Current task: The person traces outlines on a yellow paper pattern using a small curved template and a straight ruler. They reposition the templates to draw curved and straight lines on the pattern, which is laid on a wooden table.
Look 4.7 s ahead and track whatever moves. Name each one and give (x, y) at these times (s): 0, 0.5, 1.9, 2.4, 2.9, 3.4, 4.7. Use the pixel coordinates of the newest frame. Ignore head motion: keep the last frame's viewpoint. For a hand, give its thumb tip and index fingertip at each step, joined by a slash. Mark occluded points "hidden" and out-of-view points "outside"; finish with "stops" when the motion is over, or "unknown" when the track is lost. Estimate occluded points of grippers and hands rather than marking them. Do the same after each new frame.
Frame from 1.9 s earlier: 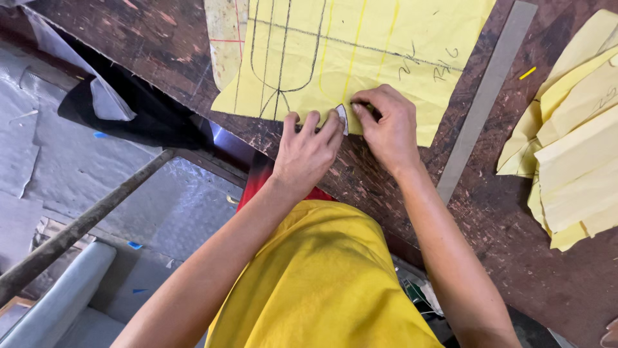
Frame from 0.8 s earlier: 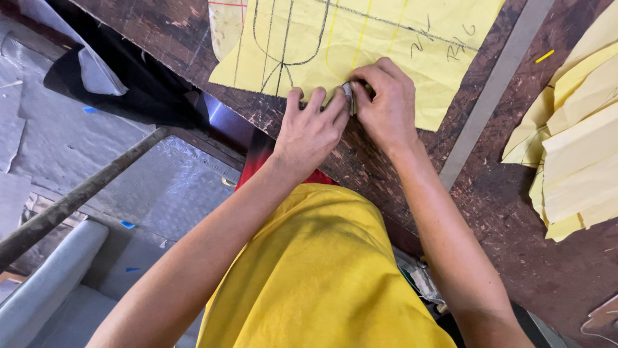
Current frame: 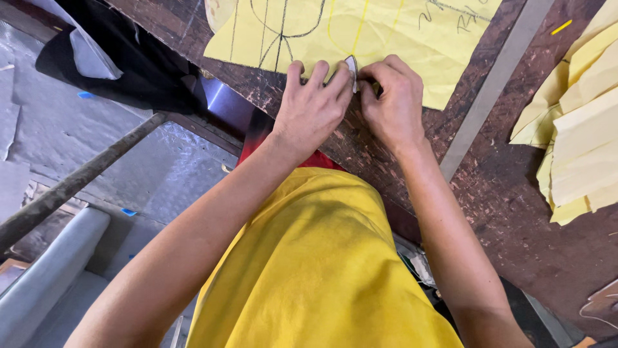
small white triangular template: (351, 72) (352, 74) (350, 72) (348, 71) (346, 71) (341, 63) (338, 63)
small black crayon stub: (359, 80) (360, 94) (354, 56) (359, 41) (360, 67) hidden (343, 43)
left hand: (336, 101)/(344, 73) (334, 102)/(345, 73) (336, 103)/(343, 77) (334, 101)/(342, 75) (333, 103)/(342, 69) (337, 103)/(339, 68) (346, 122)/(338, 81)
right hand: (365, 84)/(362, 76) (365, 96)/(364, 90) (360, 59)/(360, 54) (365, 41)/(364, 38) (369, 71)/(362, 59) (363, 75)/(351, 53) (349, 42)/(347, 36)

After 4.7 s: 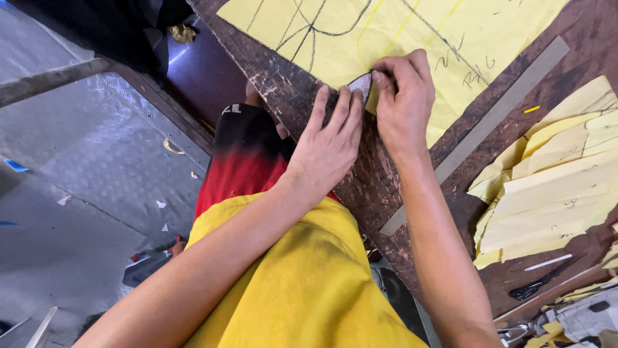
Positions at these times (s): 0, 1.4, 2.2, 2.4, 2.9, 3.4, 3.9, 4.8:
small white triangular template: (360, 88) (354, 83) (365, 75) (368, 73) (359, 73) (358, 71) (362, 74) (354, 74)
small black crayon stub: (373, 72) hidden hidden (381, 35) (379, 43) (377, 51) (375, 59) (354, 61)
left hand: (349, 146)/(354, 105) (347, 145)/(349, 110) (346, 138)/(345, 114) (343, 134)/(345, 104) (344, 138)/(345, 104) (341, 141)/(344, 105) (341, 138)/(344, 101) (340, 139)/(344, 98)
right hand: (378, 73)/(380, 67) (357, 75)/(358, 71) (350, 77)/(350, 66) (388, 39)/(389, 34) (353, 66)/(350, 59) (372, 60)/(367, 53) (382, 57)/(384, 54) (361, 63)/(357, 55)

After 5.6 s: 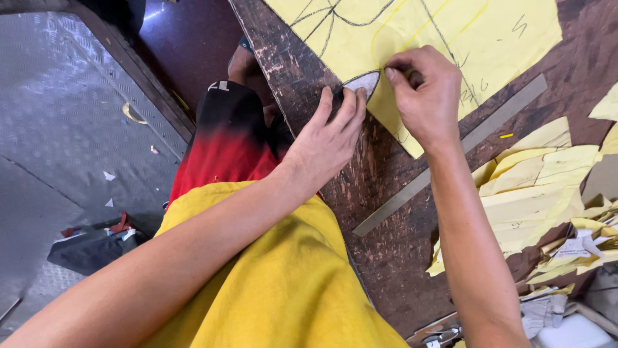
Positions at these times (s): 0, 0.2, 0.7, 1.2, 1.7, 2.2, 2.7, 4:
small white triangular template: (364, 84) (365, 84) (360, 84) (358, 80) (365, 86) (386, 99) (379, 132) (399, 194)
yellow pattern sheet with traced outlines: (433, 19) (433, 19) (433, 19) (433, 19) (433, 19) (433, 19) (439, 75) (469, 89)
small black crayon stub: (385, 68) (384, 70) (380, 70) (384, 70) (375, 112) hidden hidden hidden
left hand: (341, 145)/(351, 105) (341, 144)/(352, 105) (339, 146)/(352, 105) (335, 147)/(348, 107) (344, 132)/(368, 99) (368, 65)/(401, 38) (389, 51)/(431, 34) outside
right hand: (391, 71)/(392, 64) (390, 76)/(391, 66) (383, 74)/(386, 66) (388, 71)/(387, 66) (380, 124)/(381, 109) (371, 124)/(401, 108) (384, 137)/(405, 131) (452, 199)/(448, 185)

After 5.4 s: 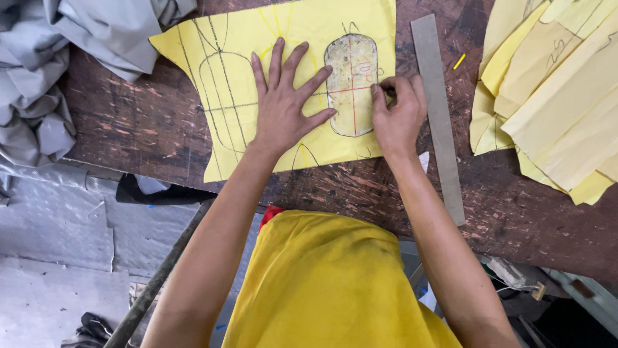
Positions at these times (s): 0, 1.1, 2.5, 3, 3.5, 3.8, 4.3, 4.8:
left hand: (333, 113)/(330, 70) (333, 111)/(327, 66) (319, 133)/(327, 53) (210, 92)/(202, 59) (211, 136)/(192, 102) (212, 138)/(195, 100) (318, 145)/(304, 98) (244, 117)/(242, 90)
right hand: (377, 87)/(384, 85) (375, 106)/(380, 83) (355, 118)/(365, 92) (353, 118)/(361, 92) (354, 120)/(361, 92) (356, 120)/(362, 92) (363, 105)/(382, 85) (351, 121)/(362, 93)

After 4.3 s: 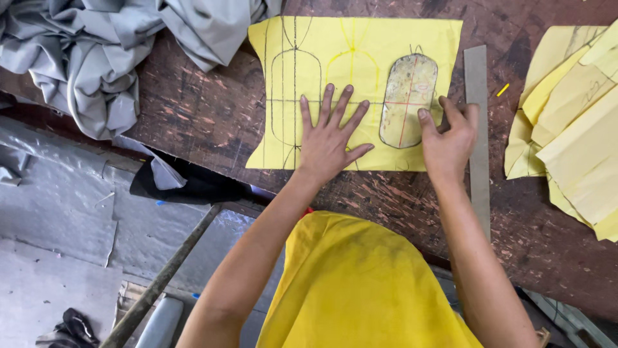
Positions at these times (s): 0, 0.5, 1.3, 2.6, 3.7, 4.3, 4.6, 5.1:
yellow pattern sheet with traced outlines: (351, 100) (355, 100) (344, 94) (371, 90) (373, 102) stops
left hand: (371, 148)/(366, 102) (307, 113)/(312, 88) (254, 102)/(277, 85) (376, 130)/(386, 96) (347, 138)/(378, 98) (355, 125)/(383, 96) (359, 121)/(386, 93) (376, 137)/(402, 84)
right hand: (423, 115)/(444, 98) (407, 129)/(422, 103) (409, 129)/(424, 110) (400, 127)/(414, 104) (393, 129)/(409, 105) (393, 133)/(408, 110) (393, 134)/(408, 110) (412, 133)/(424, 109)

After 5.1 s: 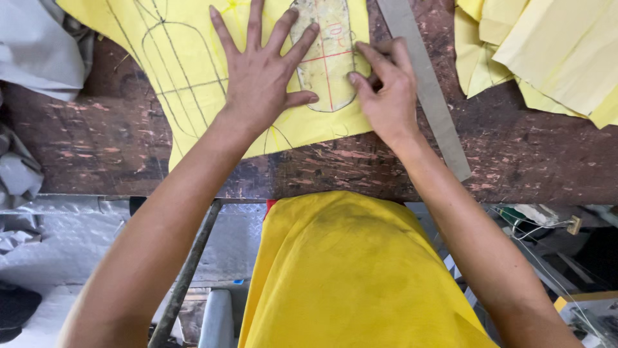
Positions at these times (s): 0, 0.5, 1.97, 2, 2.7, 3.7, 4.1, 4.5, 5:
oblong template with red cross lines: (325, 56) (323, 54) (320, 48) (320, 47) (313, 51) stops
left hand: (314, 100)/(316, 24) (309, 98)/(310, 20) (314, 96)/(328, 8) (314, 96)/(328, 8) (314, 96)/(325, 5) (309, 94)/(329, 11) (309, 100)/(326, 16) stops
right hand: (353, 81)/(358, 46) (348, 86)/(355, 51) (340, 82)/(344, 48) (339, 81)/(344, 48) (352, 49)/(344, 39) (340, 48)/(337, 40) (340, 46)/(338, 41) stops

